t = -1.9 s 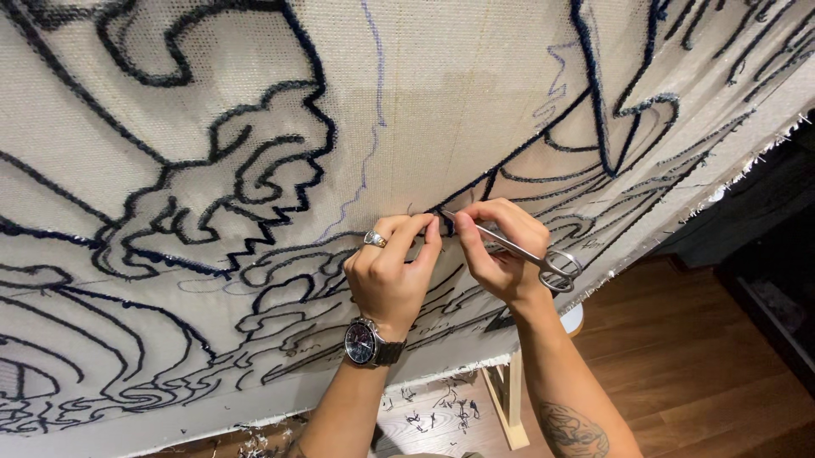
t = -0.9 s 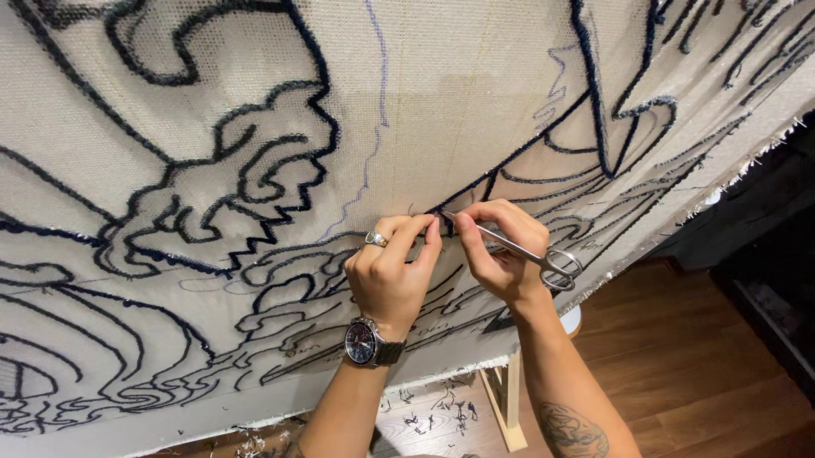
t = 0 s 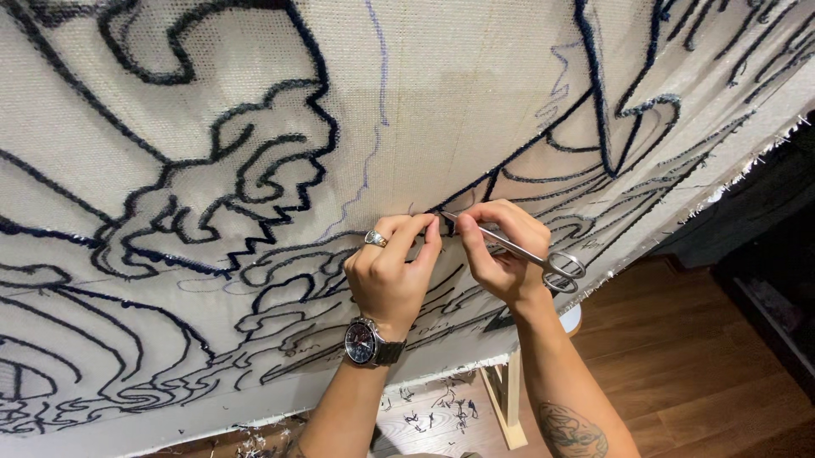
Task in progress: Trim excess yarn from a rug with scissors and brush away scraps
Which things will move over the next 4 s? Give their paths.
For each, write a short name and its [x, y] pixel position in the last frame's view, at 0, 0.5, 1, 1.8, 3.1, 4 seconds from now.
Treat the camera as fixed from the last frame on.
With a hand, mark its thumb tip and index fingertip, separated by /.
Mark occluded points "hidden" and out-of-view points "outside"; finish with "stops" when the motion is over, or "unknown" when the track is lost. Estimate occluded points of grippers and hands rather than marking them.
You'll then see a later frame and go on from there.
silver metal scissors: [520, 251] [514, 260] [531, 271] [546, 328] [581, 372] [554, 448]
left hand: [429, 223]/[432, 220] [431, 225]/[434, 220] [441, 247]/[441, 238] [437, 270]/[436, 219] [450, 272]/[428, 232] [426, 382]/[419, 341]
right hand: [464, 213]/[464, 225] [457, 217]/[456, 224] [475, 227]/[473, 236] [506, 288]/[503, 285] [543, 342]/[546, 320] outside/[534, 454]

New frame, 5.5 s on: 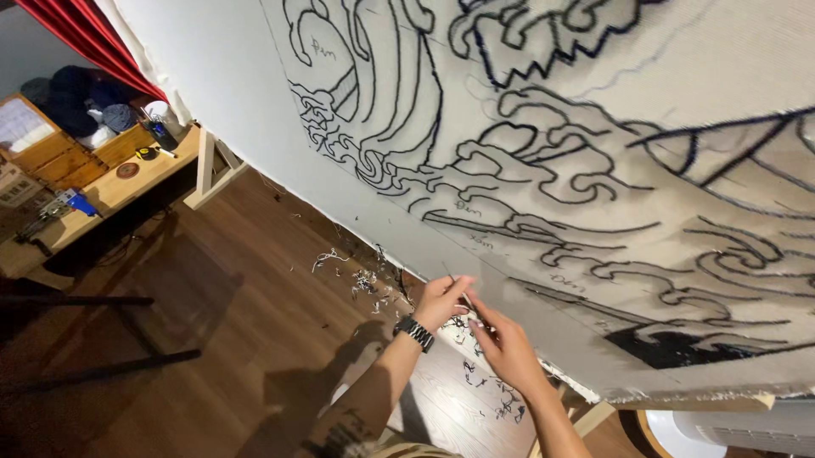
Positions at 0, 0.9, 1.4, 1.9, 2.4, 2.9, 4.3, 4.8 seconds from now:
silver metal scissors: [471, 303] [359, 243] [380, 212] [374, 187] [366, 173] [361, 172] [369, 187] [368, 189]
left hand: [469, 279]/[475, 282] [363, 208]/[372, 212] [364, 203]/[360, 185] [357, 190]/[354, 188] [360, 177]/[358, 174] [357, 175]/[357, 174] [356, 174]/[356, 173] [352, 176]/[352, 177]
right hand: [470, 323]/[467, 294] [365, 253]/[352, 254] [388, 231]/[384, 227] [380, 194]/[381, 206] [366, 177]/[369, 190] [364, 179]/[372, 190] [370, 196]/[369, 202] [371, 201]/[370, 208]

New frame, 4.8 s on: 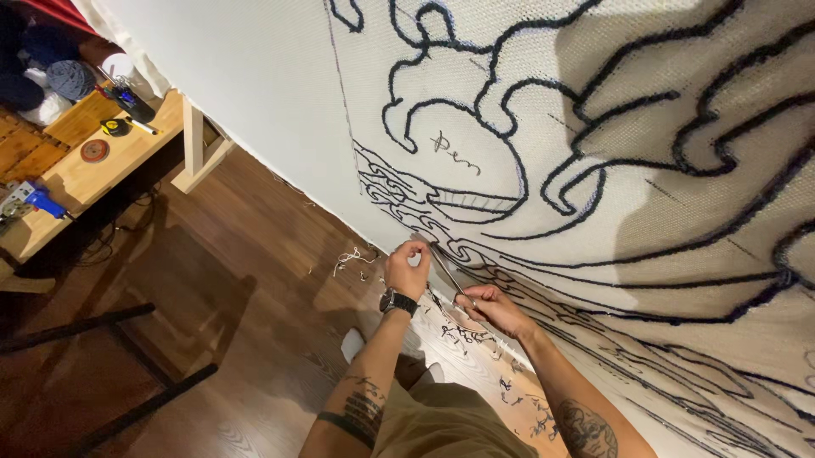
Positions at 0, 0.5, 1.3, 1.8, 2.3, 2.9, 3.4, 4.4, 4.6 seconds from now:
silver metal scissors: [451, 277] [441, 270] [434, 259] [430, 257] [428, 259] [429, 268] [439, 295] [413, 256] [405, 250]
left hand: [425, 250]/[424, 251] [413, 233]/[407, 228] [412, 235]/[408, 228] [410, 233]/[408, 234] [410, 234]/[408, 235] [405, 239]/[404, 243] [393, 221]/[367, 196] [402, 205]/[397, 199] [402, 199]/[397, 196]
right hand: [457, 298]/[455, 305] [449, 292]/[453, 305] [437, 275]/[434, 286] [434, 275]/[434, 286] [430, 277]/[430, 285] [435, 287]/[439, 301] [442, 331]/[440, 321] [410, 297]/[412, 285] [397, 289]/[403, 277]

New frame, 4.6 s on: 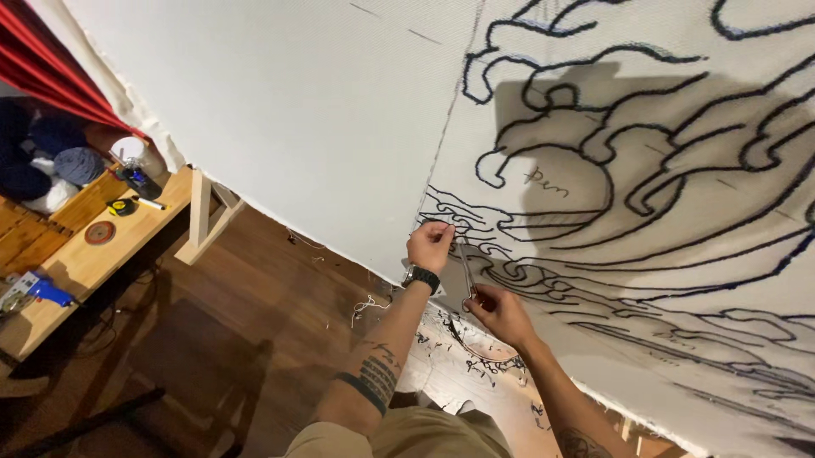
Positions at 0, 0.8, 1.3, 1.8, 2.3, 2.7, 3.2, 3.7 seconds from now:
silver metal scissors: [466, 272] [419, 283] [252, 297] [45, 222] [109, 163] [130, 176] hidden hidden
left hand: [452, 230]/[445, 228] [417, 258]/[416, 272] [252, 287]/[258, 290] outside/[9, 231] [46, 227]/[48, 232] [62, 227]/[64, 234] [73, 270]/[75, 275] outside
right hand: [466, 307]/[468, 296] [414, 300]/[417, 283] [264, 306]/[270, 301] [62, 220]/[71, 219] [105, 162]/[110, 165] [130, 176]/[132, 180] [112, 203]/[109, 207] outside

